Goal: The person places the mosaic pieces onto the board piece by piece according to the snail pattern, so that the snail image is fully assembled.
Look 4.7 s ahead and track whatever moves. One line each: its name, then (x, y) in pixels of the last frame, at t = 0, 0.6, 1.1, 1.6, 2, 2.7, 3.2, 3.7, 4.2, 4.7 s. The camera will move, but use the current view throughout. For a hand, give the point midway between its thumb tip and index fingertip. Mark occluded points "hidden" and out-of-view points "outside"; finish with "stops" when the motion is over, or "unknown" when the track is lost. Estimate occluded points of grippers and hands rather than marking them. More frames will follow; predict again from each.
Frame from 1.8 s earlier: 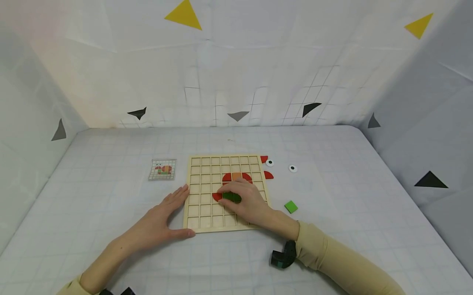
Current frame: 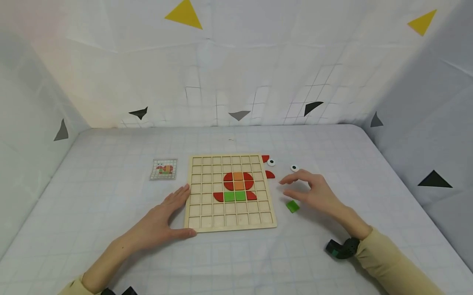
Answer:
green square tile: (293, 206) (292, 206) (290, 203) (292, 197) (291, 191) (277, 183) (231, 182) (218, 183) stops
right hand: (288, 190) (296, 201) (296, 200) (296, 197) (298, 192) (284, 184) (237, 182) (224, 184) stops

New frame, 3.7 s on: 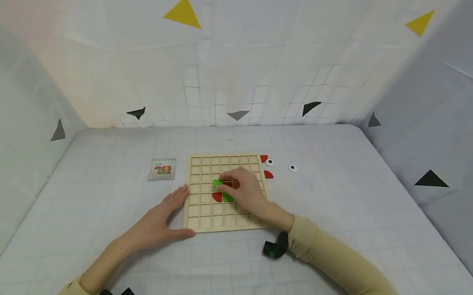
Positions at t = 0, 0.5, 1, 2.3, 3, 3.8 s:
right hand: (223, 184) (222, 185) (221, 186) (241, 175) (275, 173) (273, 176)

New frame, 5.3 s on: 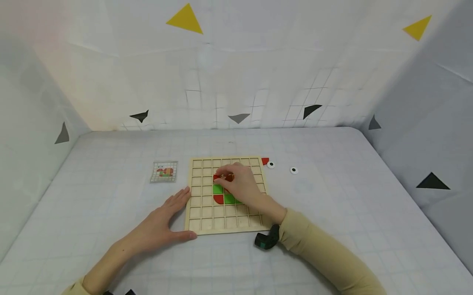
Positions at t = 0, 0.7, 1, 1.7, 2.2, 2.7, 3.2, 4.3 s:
right hand: (220, 178) (220, 179) (220, 179) (223, 179) (224, 176) (269, 160) stops

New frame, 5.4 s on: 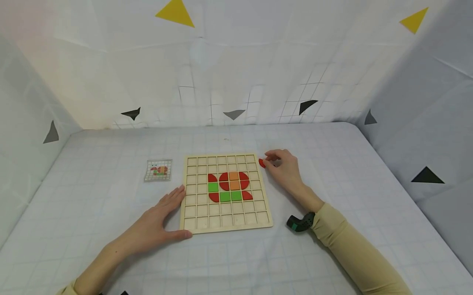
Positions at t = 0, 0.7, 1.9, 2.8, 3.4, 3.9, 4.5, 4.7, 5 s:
red quarter-circle tile: (262, 163) (263, 164) (263, 161) (216, 171) (202, 176) stops
right hand: (270, 158) (269, 161) (269, 159) (222, 170) (206, 175) (207, 176) (207, 175) (211, 173) (234, 165)

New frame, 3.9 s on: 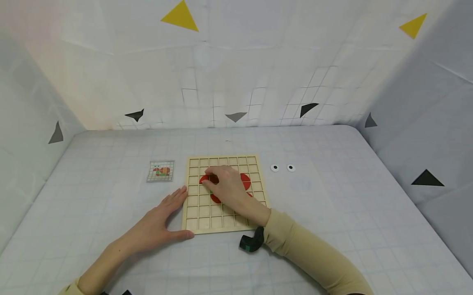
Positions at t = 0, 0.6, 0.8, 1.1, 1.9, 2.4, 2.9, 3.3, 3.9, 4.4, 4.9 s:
round white eye tile: (275, 168) (275, 168) (275, 168) (275, 168) (275, 167) (274, 168) (273, 168) (273, 168) (272, 167) (238, 160) (215, 160)
right hand: (209, 177) (209, 176) (213, 174) (236, 167) (278, 165) (278, 167) (278, 167) (278, 167) (277, 167) (242, 159) (219, 159)

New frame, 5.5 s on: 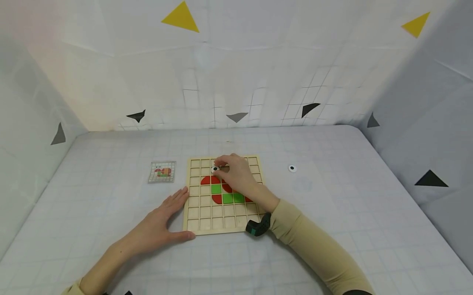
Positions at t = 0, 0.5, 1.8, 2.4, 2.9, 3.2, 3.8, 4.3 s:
right hand: (218, 168) (218, 169) (277, 163) (296, 167) stops

